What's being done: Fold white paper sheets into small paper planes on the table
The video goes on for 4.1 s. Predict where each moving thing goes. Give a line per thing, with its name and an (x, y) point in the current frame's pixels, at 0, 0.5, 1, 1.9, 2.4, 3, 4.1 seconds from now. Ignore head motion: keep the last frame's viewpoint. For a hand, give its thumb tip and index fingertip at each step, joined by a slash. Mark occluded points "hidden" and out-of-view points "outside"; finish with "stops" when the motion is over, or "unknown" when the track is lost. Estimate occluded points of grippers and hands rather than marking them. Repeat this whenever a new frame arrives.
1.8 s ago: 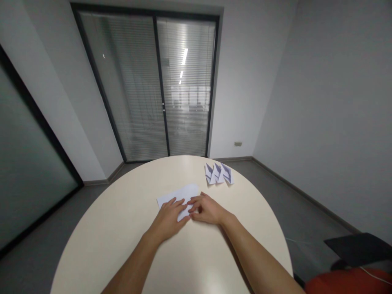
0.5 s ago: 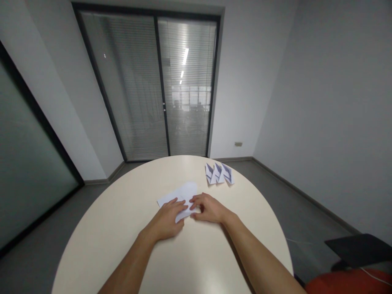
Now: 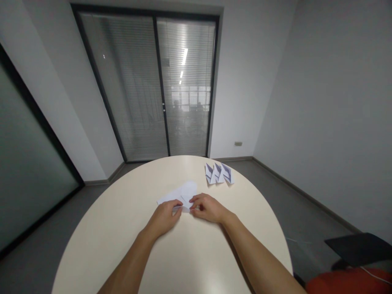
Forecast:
left hand: (180, 208)/(185, 206) (179, 205)/(179, 193) (178, 207)/(181, 194) (184, 211)/(184, 206) (186, 211)/(182, 209) (184, 217)/(190, 207) (176, 208)/(180, 199)
right hand: (193, 212)/(191, 211) (194, 212)/(188, 205) (193, 215)/(187, 201) (189, 217)/(185, 202) (189, 214)/(185, 208) (196, 204)/(192, 195) (196, 209)/(188, 208)

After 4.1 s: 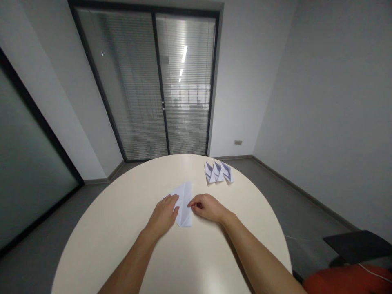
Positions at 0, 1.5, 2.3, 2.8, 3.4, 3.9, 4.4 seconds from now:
left hand: (176, 207)/(179, 198) (184, 212)/(189, 208) (176, 208)/(179, 201) (175, 208)/(180, 199) (174, 206)/(178, 199) (170, 205)/(172, 202) (169, 200)/(172, 196)
right hand: (196, 208)/(187, 207) (197, 206)/(190, 205) (197, 200)/(194, 199) (197, 202)/(190, 201) (190, 210)/(184, 205) (192, 207)/(186, 207) (194, 203)/(188, 202)

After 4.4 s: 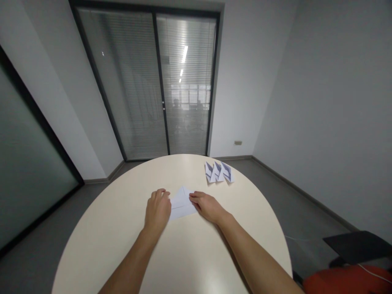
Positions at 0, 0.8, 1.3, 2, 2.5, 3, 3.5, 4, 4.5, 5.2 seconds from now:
white paper sheet: (182, 204) (183, 201) (183, 201) (181, 202) (181, 203) (180, 200) (181, 197) (186, 196) (186, 194) (184, 198)
left hand: (168, 200)/(170, 196) (187, 212)/(184, 199) (185, 209)/(182, 200) (180, 208)/(181, 199) (183, 210)/(184, 202) (183, 211)/(186, 204) (182, 207)/(188, 204) (181, 202)/(187, 204) (174, 198)/(176, 198) (172, 193)/(169, 191)
right hand: (193, 202)/(187, 201) (189, 205)/(192, 192) (191, 203)/(192, 199) (197, 200)/(190, 192) (195, 202)/(190, 197) (190, 204)/(191, 204) (192, 206)/(188, 196) (199, 198)/(194, 196) (198, 194)/(199, 195) (201, 188)/(203, 182)

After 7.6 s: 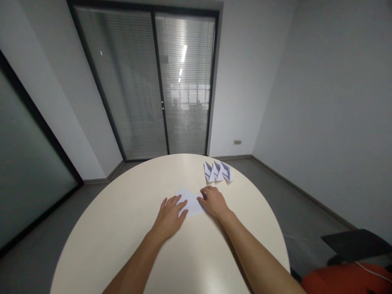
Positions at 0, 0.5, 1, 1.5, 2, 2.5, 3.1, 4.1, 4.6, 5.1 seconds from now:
left hand: (185, 210)/(187, 202) (185, 210)/(187, 202) (185, 210)/(187, 201) (184, 210)/(186, 201) (185, 210)/(187, 202) (179, 206)/(174, 195) (167, 201)/(163, 196) (166, 200)/(169, 198) (168, 204)/(170, 206) (178, 210)/(172, 204)
right hand: (199, 198)/(201, 194) (203, 199)/(201, 193) (203, 199)/(202, 195) (203, 199)/(204, 198) (203, 198)/(200, 196) (202, 198)/(200, 199) (203, 194)/(201, 195) (203, 194)/(200, 196) (204, 195)/(203, 200) (198, 200)/(202, 202)

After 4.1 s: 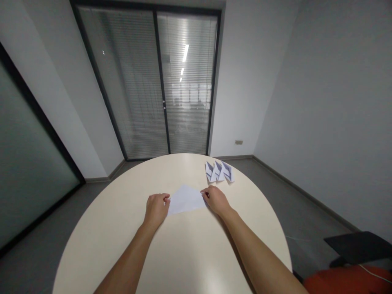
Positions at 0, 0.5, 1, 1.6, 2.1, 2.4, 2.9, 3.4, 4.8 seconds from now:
left hand: (168, 199)/(170, 197) (170, 202)/(172, 205) (180, 209)/(174, 203) (181, 210)/(176, 204) (179, 209)/(177, 202) (179, 208)/(177, 202) (180, 208)/(176, 206) (172, 203)/(172, 204) (173, 203)/(181, 200)
right hand: (204, 194)/(201, 196) (205, 194)/(204, 199) (200, 199)/(203, 201) (194, 209)/(198, 197) (195, 204)/(198, 197) (195, 209)/(197, 198) (195, 204)/(198, 197) (202, 195)/(199, 190) (205, 194)/(200, 194)

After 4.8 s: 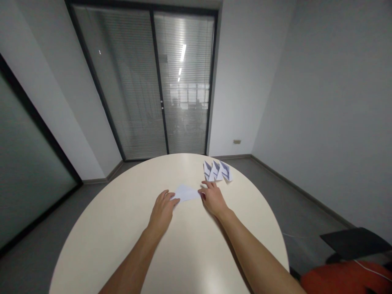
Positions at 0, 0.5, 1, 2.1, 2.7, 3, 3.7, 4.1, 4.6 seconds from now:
white paper sheet: (186, 194) (184, 194) (184, 196) (184, 205) (185, 203) (185, 203) stops
left hand: (171, 204)/(179, 200) (179, 206)/(185, 198) (183, 203)/(183, 200) (186, 209)/(185, 203) (186, 213)/(185, 205) (185, 212)/(186, 204) (185, 209)/(189, 208) (184, 208)/(189, 206) (184, 203)/(188, 204)
right hand: (204, 194)/(198, 194) (189, 208)/(185, 196) (195, 201)/(194, 202) (192, 210)/(190, 194) (197, 207)/(192, 202) (195, 211)/(191, 204) (194, 211)/(189, 204) (191, 209)/(191, 208) (196, 200)/(193, 200)

